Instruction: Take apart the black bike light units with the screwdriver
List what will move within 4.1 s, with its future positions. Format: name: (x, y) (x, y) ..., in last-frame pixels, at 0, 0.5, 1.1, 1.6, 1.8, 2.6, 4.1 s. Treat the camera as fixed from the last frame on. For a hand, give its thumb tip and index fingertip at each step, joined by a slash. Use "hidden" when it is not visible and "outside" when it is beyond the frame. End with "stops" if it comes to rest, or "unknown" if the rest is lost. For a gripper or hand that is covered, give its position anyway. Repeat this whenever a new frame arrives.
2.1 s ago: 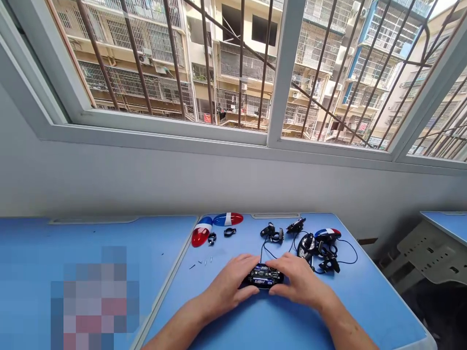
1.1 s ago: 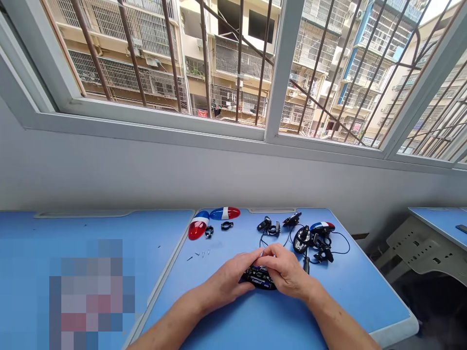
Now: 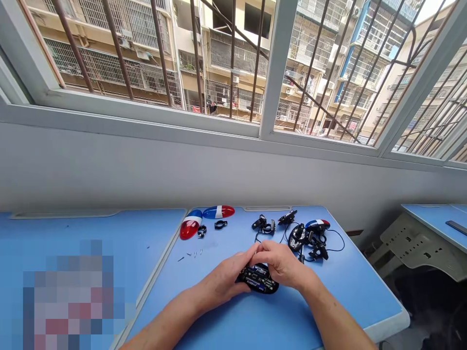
black oval bike light base with exposed circuit board: (258, 278) (261, 280) (261, 279) (255, 276) (252, 274) (255, 274) (254, 268)
left hand: (207, 282)/(221, 243) (208, 285)/(225, 245) (208, 285)/(224, 243) (214, 290)/(227, 257) (214, 292)/(226, 249) (215, 292)/(227, 248) (209, 283)/(216, 235)
right hand: (229, 258)/(211, 266) (232, 259)/(213, 268) (226, 260)/(212, 269) (224, 262)/(212, 269) (223, 265)/(213, 271) (213, 279)/(213, 275) (221, 260)/(218, 266)

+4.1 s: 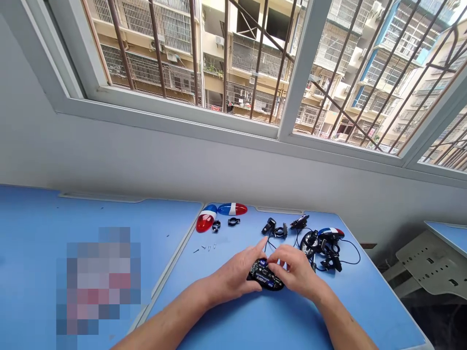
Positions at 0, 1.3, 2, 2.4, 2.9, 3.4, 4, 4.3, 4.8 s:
black oval bike light base with exposed circuit board: (266, 275) (265, 267) (263, 280) (262, 282) stops
left hand: (218, 284)/(229, 236) (211, 272)/(223, 233) (222, 301)/(228, 238) (221, 305)/(229, 239) (220, 296)/(234, 241) (220, 296)/(234, 243) (222, 296)/(239, 252) (221, 295)/(233, 241) (220, 295)/(231, 238)
right hand: (232, 262)/(229, 267) (228, 261)/(225, 256) (227, 272)/(222, 257) (229, 268)/(222, 256) (238, 259)/(223, 256) (235, 255)/(225, 260) (238, 255)/(228, 260) (236, 254)/(224, 257) (234, 255)/(224, 258)

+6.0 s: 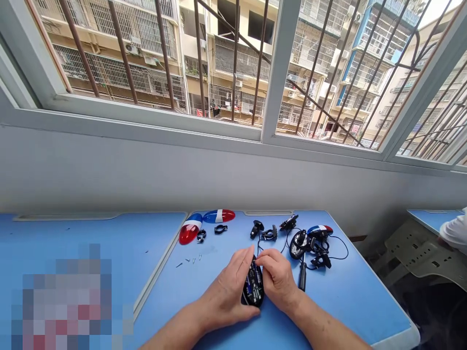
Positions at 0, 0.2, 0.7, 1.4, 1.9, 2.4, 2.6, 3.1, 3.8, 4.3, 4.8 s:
right hand: (227, 263)/(213, 265) (227, 262)/(214, 263) (226, 257)/(217, 267) (218, 265)/(215, 263) (219, 260)/(217, 265) (211, 262)/(222, 268) (209, 261)/(224, 267) (210, 261)/(225, 266) (209, 261)/(222, 266) (215, 263)/(219, 266) (221, 258)/(218, 266)

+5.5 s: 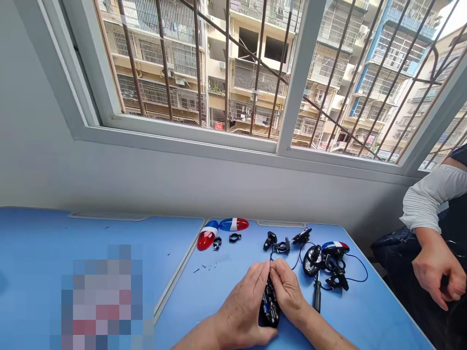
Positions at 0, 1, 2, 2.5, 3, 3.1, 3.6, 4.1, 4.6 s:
blue and silver AA battery: hidden hidden hidden hidden (270, 285) (271, 286) (272, 287) (275, 281) (278, 271)
right hand: (232, 265)/(230, 279) (233, 265)/(229, 279) (235, 264)/(234, 278) (223, 277)/(230, 276) (223, 271)/(231, 277) (224, 270)/(231, 277) (221, 272)/(233, 276) (229, 263)/(234, 271) (239, 254)/(236, 255)

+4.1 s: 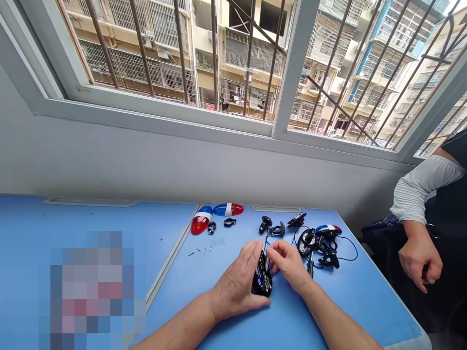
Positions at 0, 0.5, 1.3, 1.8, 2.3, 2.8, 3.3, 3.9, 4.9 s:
black oval bike light base with exposed circuit board: (263, 275) (257, 275) (257, 269) (260, 265) (260, 265) (260, 265) (260, 265) (260, 265) (254, 257)
blue and silver AA battery: (268, 262) (271, 253) (271, 249) (268, 252) (267, 259) (267, 229) (231, 230) hidden (223, 230)
left hand: (222, 295)/(224, 237) (219, 299)/(221, 235) (212, 262)/(223, 237) (222, 261)/(232, 242) (216, 259)/(226, 260) (199, 240)/(207, 228) (165, 217)/(167, 206) (171, 219)/(170, 207) (199, 263)/(215, 238)
right hand: (223, 247)/(229, 254) (234, 238)/(231, 239) (236, 236)/(231, 238) (233, 244)/(232, 244) (225, 261)/(224, 255) (228, 230)/(227, 230) (194, 230)/(191, 230) (184, 230)/(188, 228) (215, 269)/(213, 249)

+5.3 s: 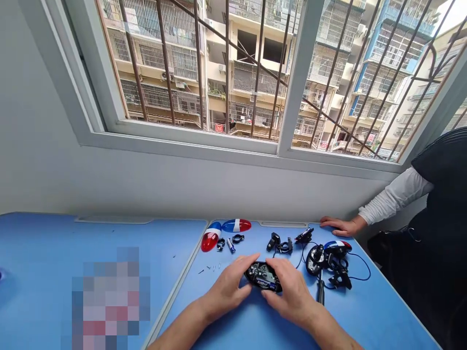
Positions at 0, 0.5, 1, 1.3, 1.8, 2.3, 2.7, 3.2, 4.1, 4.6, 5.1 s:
black oval bike light base with exposed circuit board: (263, 276) (269, 280) (270, 285) (270, 286) (270, 286) (270, 282) (272, 276) (281, 282) (266, 276) (262, 268) (267, 289)
left hand: (206, 282)/(224, 253) (205, 279)/(229, 265) (207, 294)/(230, 265) (217, 298)/(230, 267) (220, 298)/(232, 272) (220, 294)/(225, 279) (226, 294)/(231, 272) (229, 292)/(238, 269) (219, 261)/(223, 248) (215, 254)/(217, 244) (225, 269)/(227, 259)
right hand: (229, 289)/(221, 261) (235, 293)/(226, 265) (235, 299)/(227, 274) (236, 301)/(228, 275) (239, 300)/(226, 274) (245, 293)/(235, 266) (242, 272)/(240, 252) (244, 266)/(240, 253) (229, 303)/(230, 254) (249, 307)/(247, 300) (236, 279)/(226, 270)

